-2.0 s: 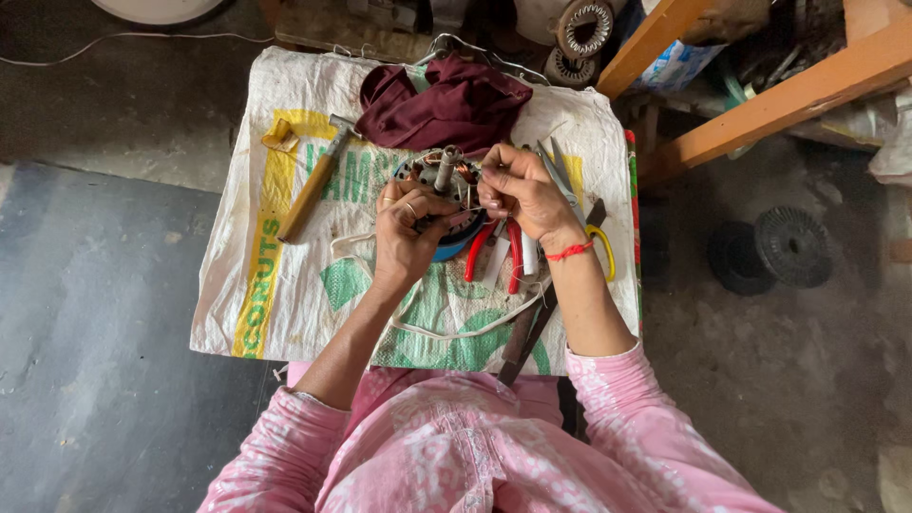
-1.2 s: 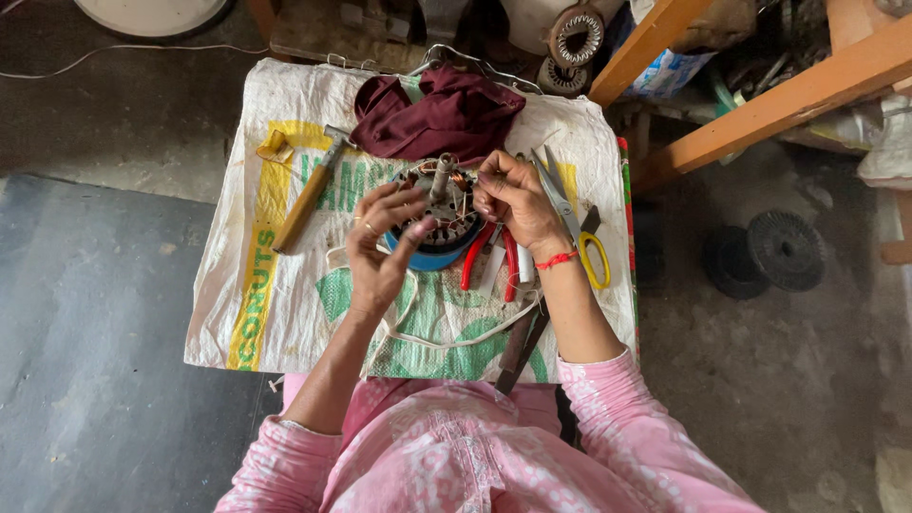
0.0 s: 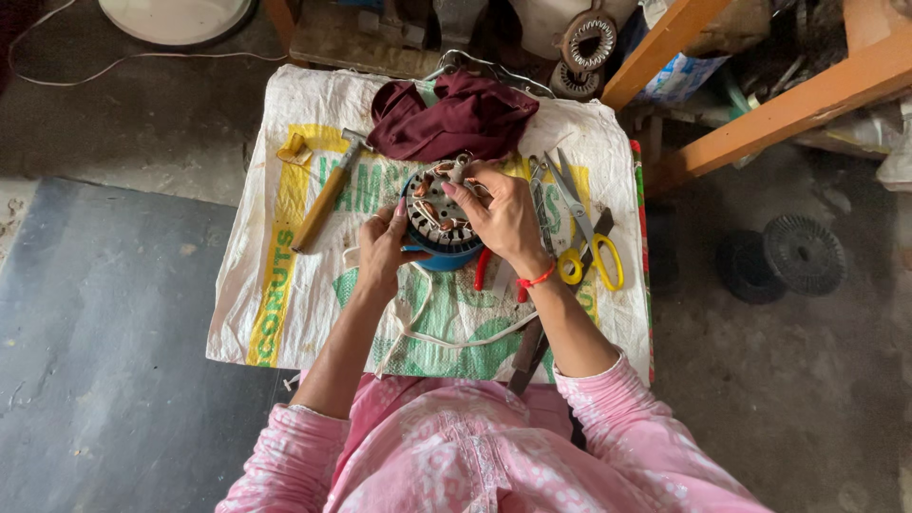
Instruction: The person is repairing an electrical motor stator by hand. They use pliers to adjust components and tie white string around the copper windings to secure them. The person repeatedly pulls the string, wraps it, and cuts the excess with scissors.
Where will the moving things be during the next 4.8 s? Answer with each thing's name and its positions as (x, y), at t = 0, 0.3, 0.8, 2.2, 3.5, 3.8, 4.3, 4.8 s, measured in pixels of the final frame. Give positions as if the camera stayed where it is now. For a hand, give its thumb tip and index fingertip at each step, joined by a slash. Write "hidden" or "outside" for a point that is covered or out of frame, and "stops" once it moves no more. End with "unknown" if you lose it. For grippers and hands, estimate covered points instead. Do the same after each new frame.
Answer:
blue plastic spool: (442, 237) (440, 237) (323, 143) (311, 138) stops
left hand: (402, 207)/(414, 213) (398, 203)/(414, 211) (267, 140)/(287, 150) (442, 230)/(436, 209) stops
right hand: (447, 183)/(449, 183) (447, 183)/(450, 188) (462, 191)/(464, 202) (442, 200)/(445, 204) (445, 218)/(443, 205) (460, 220)/(460, 218) (455, 214)/(450, 213) (455, 238)/(456, 243)

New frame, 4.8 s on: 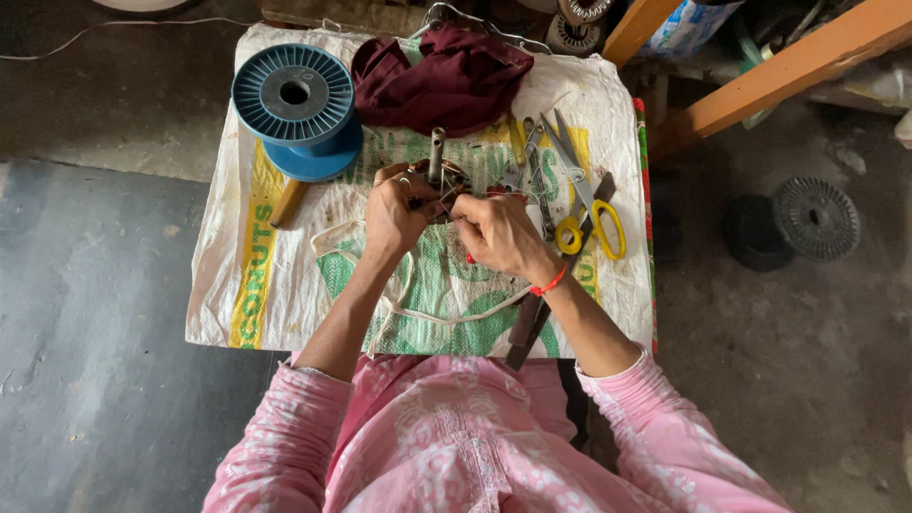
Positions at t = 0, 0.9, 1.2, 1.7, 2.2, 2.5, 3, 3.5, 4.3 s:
left hand: (437, 210)/(436, 193) (442, 213)/(439, 190) (451, 220)/(442, 192) (438, 226)/(446, 199) (438, 228)/(447, 201) (441, 228)/(449, 203) (449, 223)/(445, 204) (440, 205)/(443, 192) (436, 208)/(444, 198)
right hand: (457, 217)/(458, 222) (455, 201)/(458, 201) (452, 193)/(457, 193) (452, 192)/(462, 192) (449, 203)/(458, 209) (455, 211)/(461, 216) (443, 177)/(458, 179) (445, 183)/(462, 188) (467, 208)/(457, 179)

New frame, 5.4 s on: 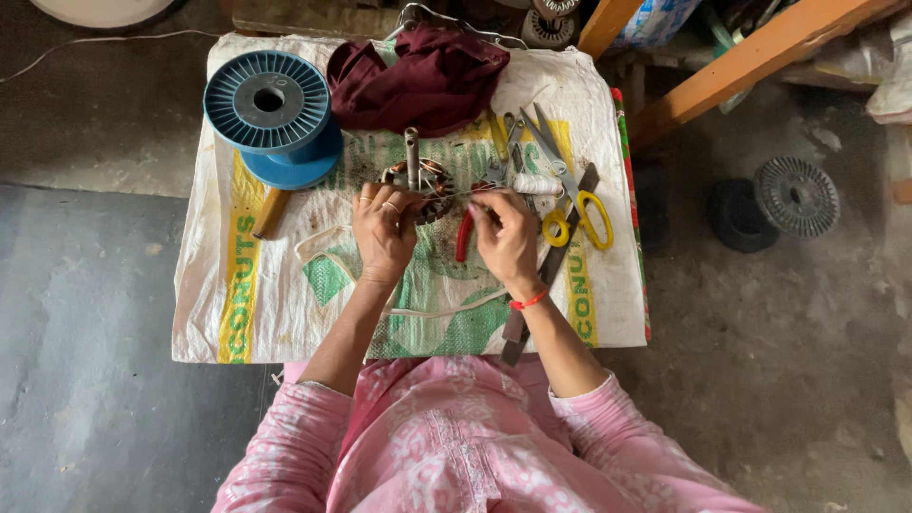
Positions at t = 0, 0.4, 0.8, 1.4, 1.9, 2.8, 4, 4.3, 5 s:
length of thin white string: (453, 195) (481, 191) (475, 190) (470, 187) (443, 192) (437, 198) (439, 195) (465, 193) (454, 196)
right hand: (474, 206)/(473, 198) (577, 189)/(577, 173) (557, 192)/(556, 181) (547, 189)/(550, 182) (463, 220)/(467, 223) (466, 223)/(450, 202) (473, 212)/(457, 199) (498, 207)/(499, 199) (480, 201)/(486, 196)

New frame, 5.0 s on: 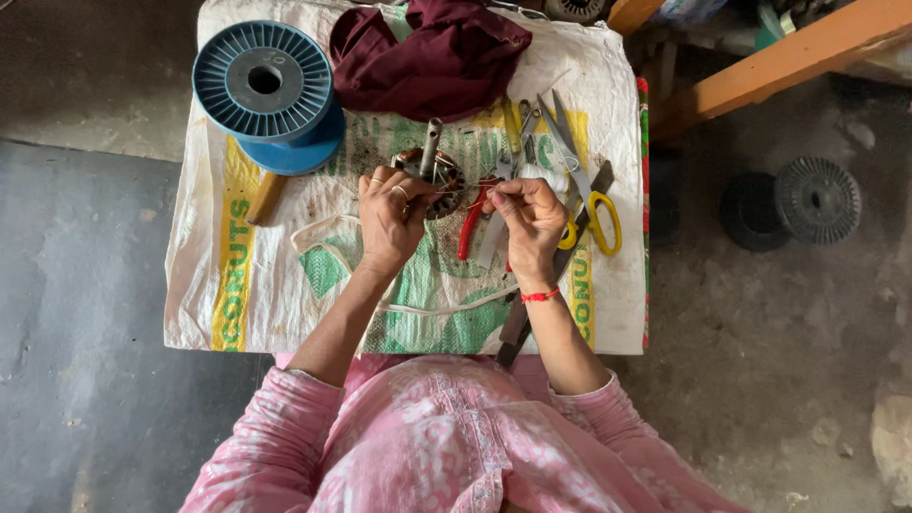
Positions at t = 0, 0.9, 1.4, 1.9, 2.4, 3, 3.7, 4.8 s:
right hand: (496, 195)/(503, 190) (489, 215)/(493, 209) (494, 221)/(494, 214) (488, 213)/(491, 206) (472, 222)/(474, 217) (464, 226)/(467, 225) (473, 223)/(482, 229) (460, 221)/(471, 229)

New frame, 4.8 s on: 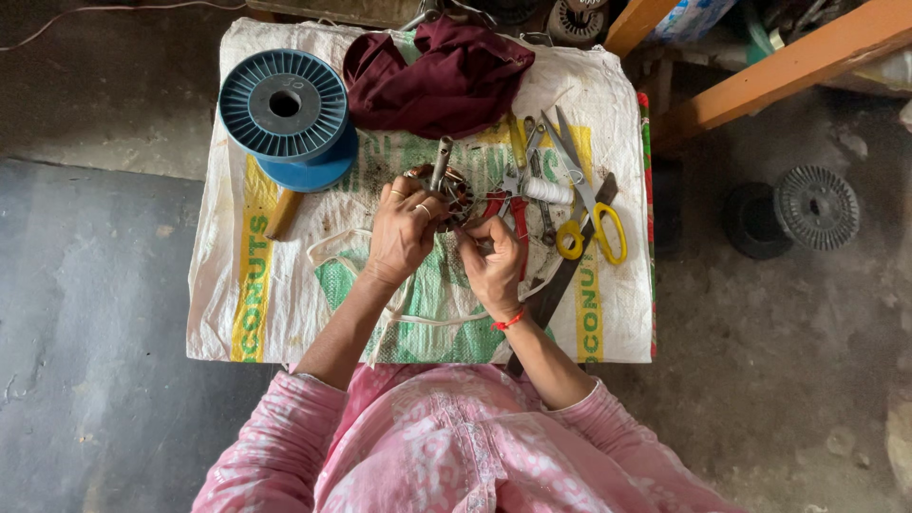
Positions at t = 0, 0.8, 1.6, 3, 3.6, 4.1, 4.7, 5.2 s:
length of thin white string: (469, 208) (469, 202) (444, 185) (502, 168) (599, 168) (451, 195) (448, 205) (446, 205)
right hand: (459, 232)/(470, 239) (456, 226)/(463, 226) (452, 180)/(458, 179) (619, 65)/(604, 84) (855, 41)/(831, 65) (466, 192)/(453, 185) (449, 217)/(455, 202) (462, 207)/(458, 206)

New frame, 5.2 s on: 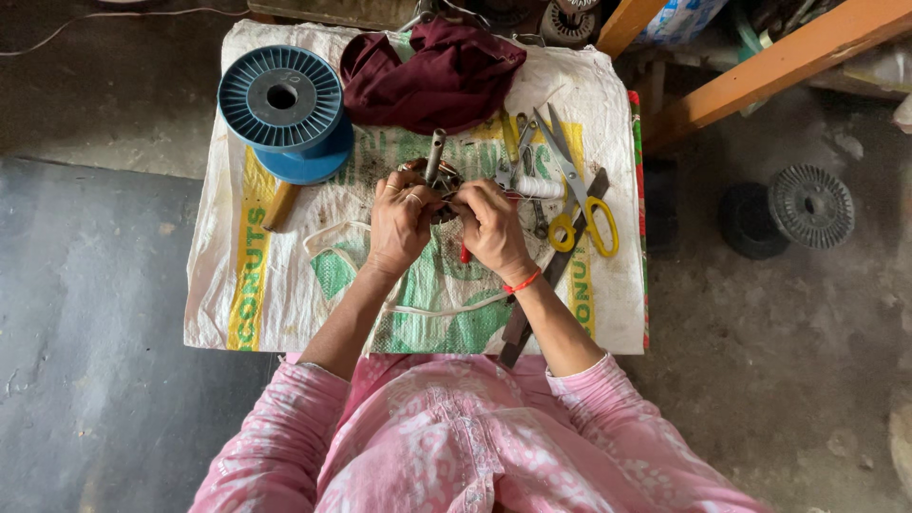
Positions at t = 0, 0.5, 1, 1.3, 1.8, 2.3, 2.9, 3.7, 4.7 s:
length of thin white string: (447, 202) (452, 197) (449, 197) (476, 187) (672, 213) (619, 243) (504, 202) (508, 192) (473, 203)
right hand: (463, 205)/(460, 203) (468, 199)/(461, 188) (455, 201)/(453, 208) (498, 152)/(497, 167) outside/(909, 179) outside/(892, 122) (565, 174)/(562, 165) (584, 192)/(592, 192) (511, 220)/(504, 199)

